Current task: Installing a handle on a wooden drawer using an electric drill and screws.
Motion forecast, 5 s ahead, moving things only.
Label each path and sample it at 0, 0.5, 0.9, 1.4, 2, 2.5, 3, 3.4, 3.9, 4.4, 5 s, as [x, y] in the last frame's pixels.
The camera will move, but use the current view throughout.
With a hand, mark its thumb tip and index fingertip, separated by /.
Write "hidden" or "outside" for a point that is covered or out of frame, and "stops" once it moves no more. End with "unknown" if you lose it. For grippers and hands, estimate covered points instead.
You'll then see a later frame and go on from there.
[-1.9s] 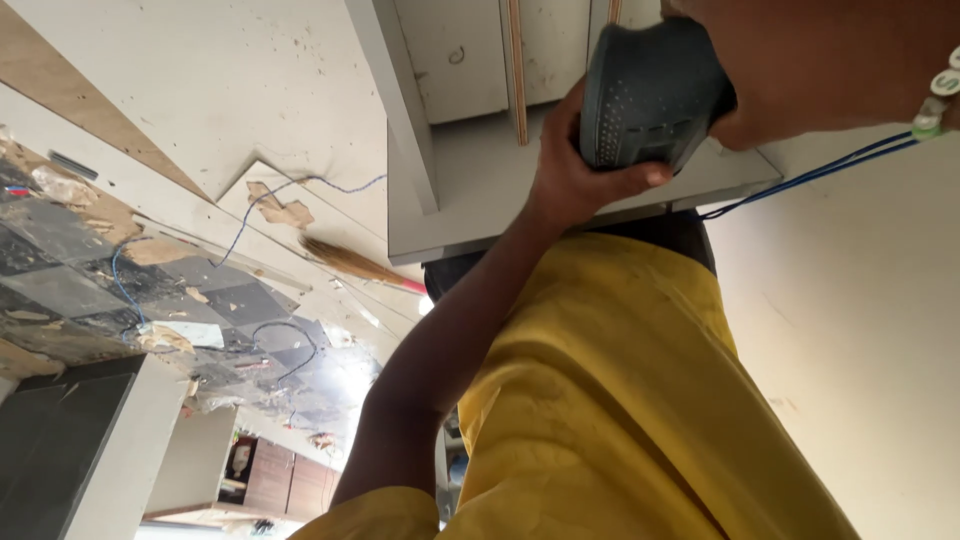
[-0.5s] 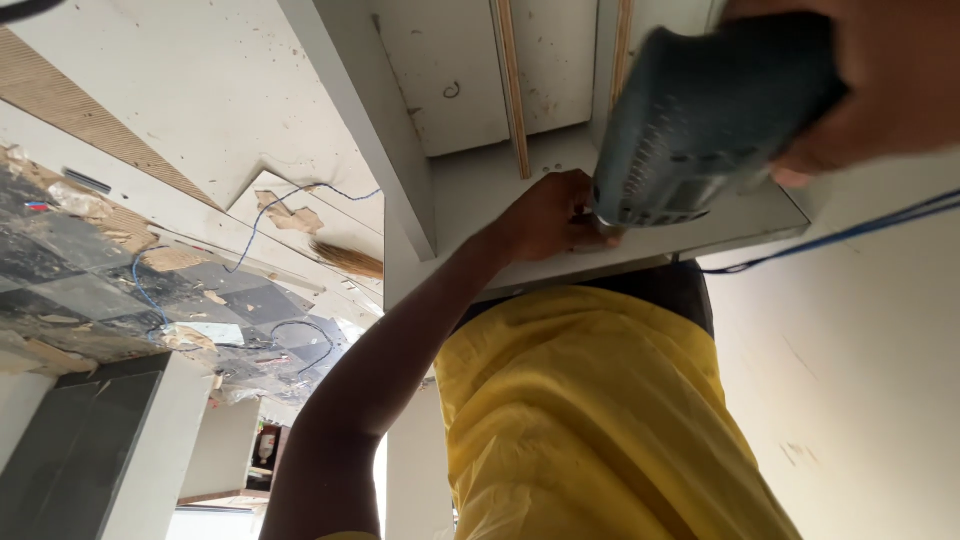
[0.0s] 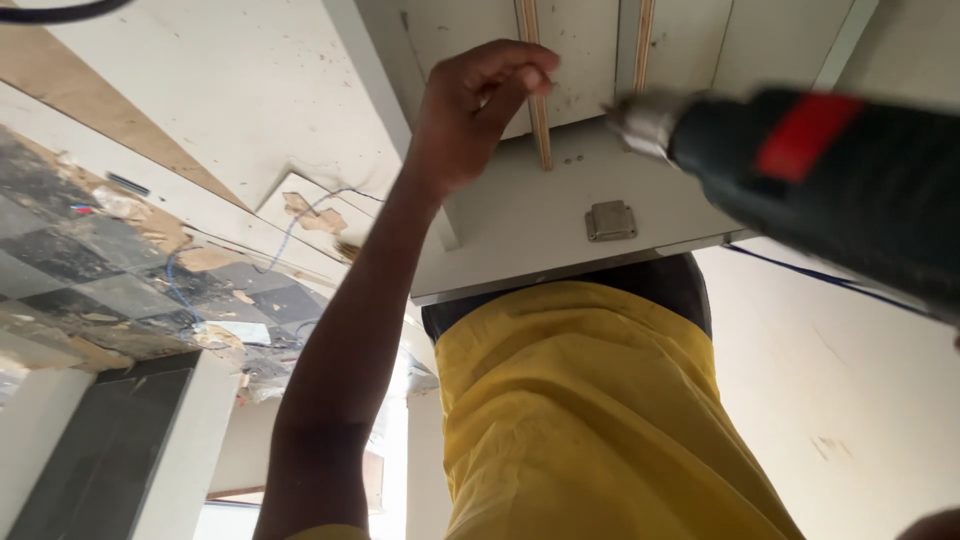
dark green electric drill: [805, 217] [862, 339] [842, 405] [817, 372] [802, 352] [805, 350] [792, 341] [806, 335] [768, 357] [781, 352] [749, 329]
grey wooden drawer with dividers: [585, 127] [621, 32] outside outside outside outside outside outside outside outside outside
left hand: [532, 74]/[549, 67] [566, 234]/[560, 211] [542, 116]/[489, 123] outside outside outside outside outside outside/[508, 14] [589, 163]/[551, 180] [652, 115]/[598, 86]

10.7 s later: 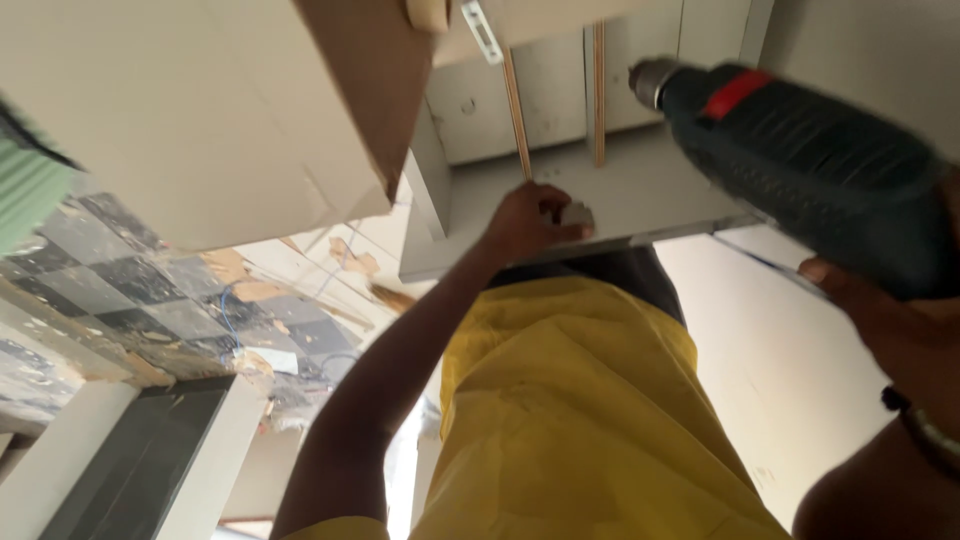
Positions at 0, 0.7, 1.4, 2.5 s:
dark green electric drill: [810, 172] [730, 219] [714, 222] [755, 235]
left hand: [588, 235]/[566, 207] [535, 118]/[524, 115] [488, 129]/[474, 138] [535, 127]/[547, 133]
right hand: [851, 269]/[917, 200] [726, 285]/[792, 203] [717, 290]/[782, 216] [761, 318]/[802, 260]

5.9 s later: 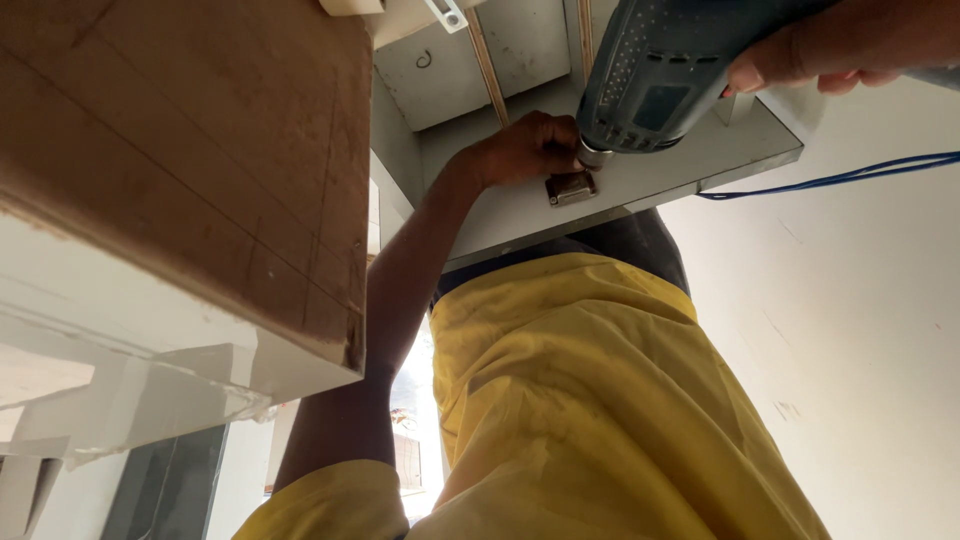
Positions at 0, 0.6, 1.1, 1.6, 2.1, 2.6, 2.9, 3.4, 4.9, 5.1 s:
dark green electric drill: [667, 67] [675, 39] [680, 36] [670, 30] [671, 25] [673, 17] [687, 15] [680, 24] hidden [801, 446]
grey wooden drawer with dividers: [540, 105] [540, 105] [540, 105] [540, 105] [540, 105] [540, 105] [540, 105] [540, 105] [661, 101] [657, 155]
left hand: [581, 165]/[587, 163] [612, 180]/[586, 159] [608, 183]/[583, 159] [610, 179]/[584, 150] [610, 178]/[583, 148] [610, 179]/[582, 148] [611, 178]/[584, 147] [609, 180]/[581, 151] [577, 213]/[580, 155] [570, 218]/[567, 168]
right hand: [796, 82]/[805, 70] [892, 102]/[922, 60] [819, 72]/[849, 43] [800, 46]/[836, 19] unknown

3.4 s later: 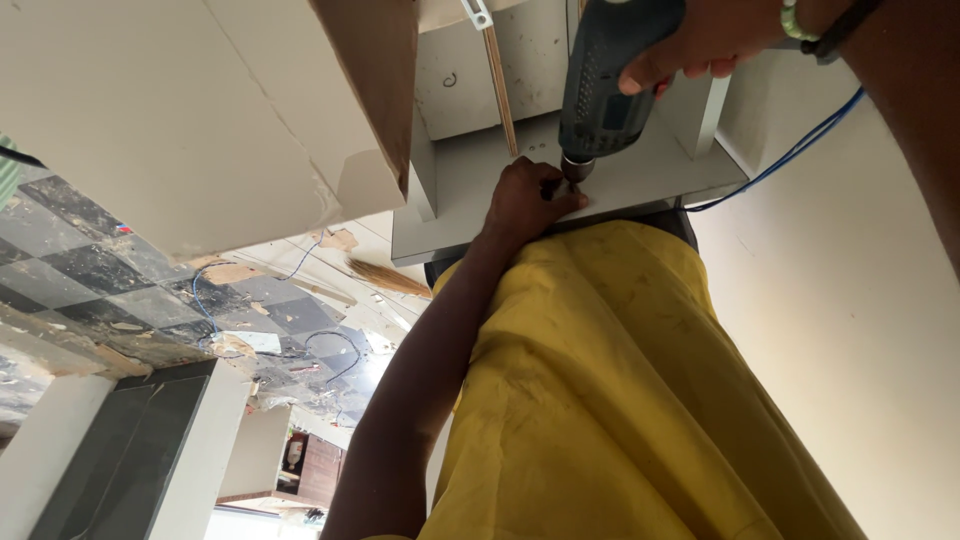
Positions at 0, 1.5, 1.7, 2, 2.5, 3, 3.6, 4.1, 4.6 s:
dark green electric drill: [618, 78] hidden [793, 416] [704, 350] [689, 327] [689, 321] [681, 318] [679, 324] [678, 304]
grey wooden drawer with dividers: [540, 117] [588, 114] [587, 129] [563, 70] outside outside outside outside outside
left hand: [587, 205]/[560, 184] [563, 237]/[557, 188] [558, 242]/[547, 200] [552, 233]/[543, 214] [546, 116]/[536, 89] [554, 15]/outside outside/[536, 4] [562, 79]/[563, 111] [593, 109]/[576, 88]

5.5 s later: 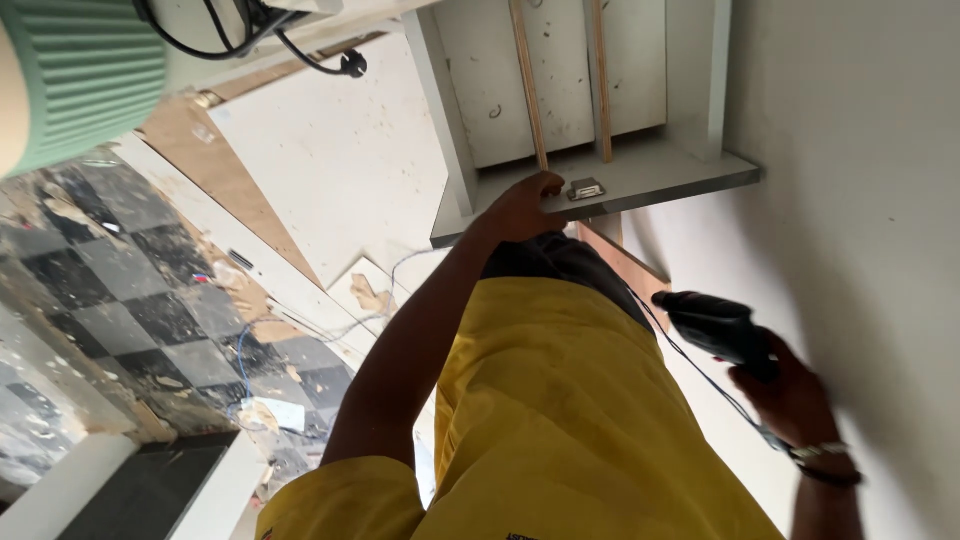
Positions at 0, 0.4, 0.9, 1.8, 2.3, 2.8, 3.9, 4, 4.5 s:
dark green electric drill: [720, 330] [762, 257] [618, 100] [648, 100] [663, 174] [688, 169] [645, 114] [626, 102] [573, 80]
grey wooden drawer with dividers: [578, 105] [537, 99] stops
left hand: [566, 222]/[560, 181] [561, 171]/[573, 158] [559, 134]/[595, 138] [498, 127]/[494, 128] [468, 91]/[477, 93] [449, 101]/[469, 102] [533, 106]/[548, 126] [541, 94]/[562, 128] [508, 93]/[562, 111]
right hand: [733, 373]/[754, 334] [799, 323]/[795, 272] [646, 112]/[655, 85] [665, 157]/[685, 84] [679, 220]/[708, 156] [705, 218]/[738, 152] [681, 149]/[683, 89] [653, 120]/[648, 76] [596, 69]/[623, 73]

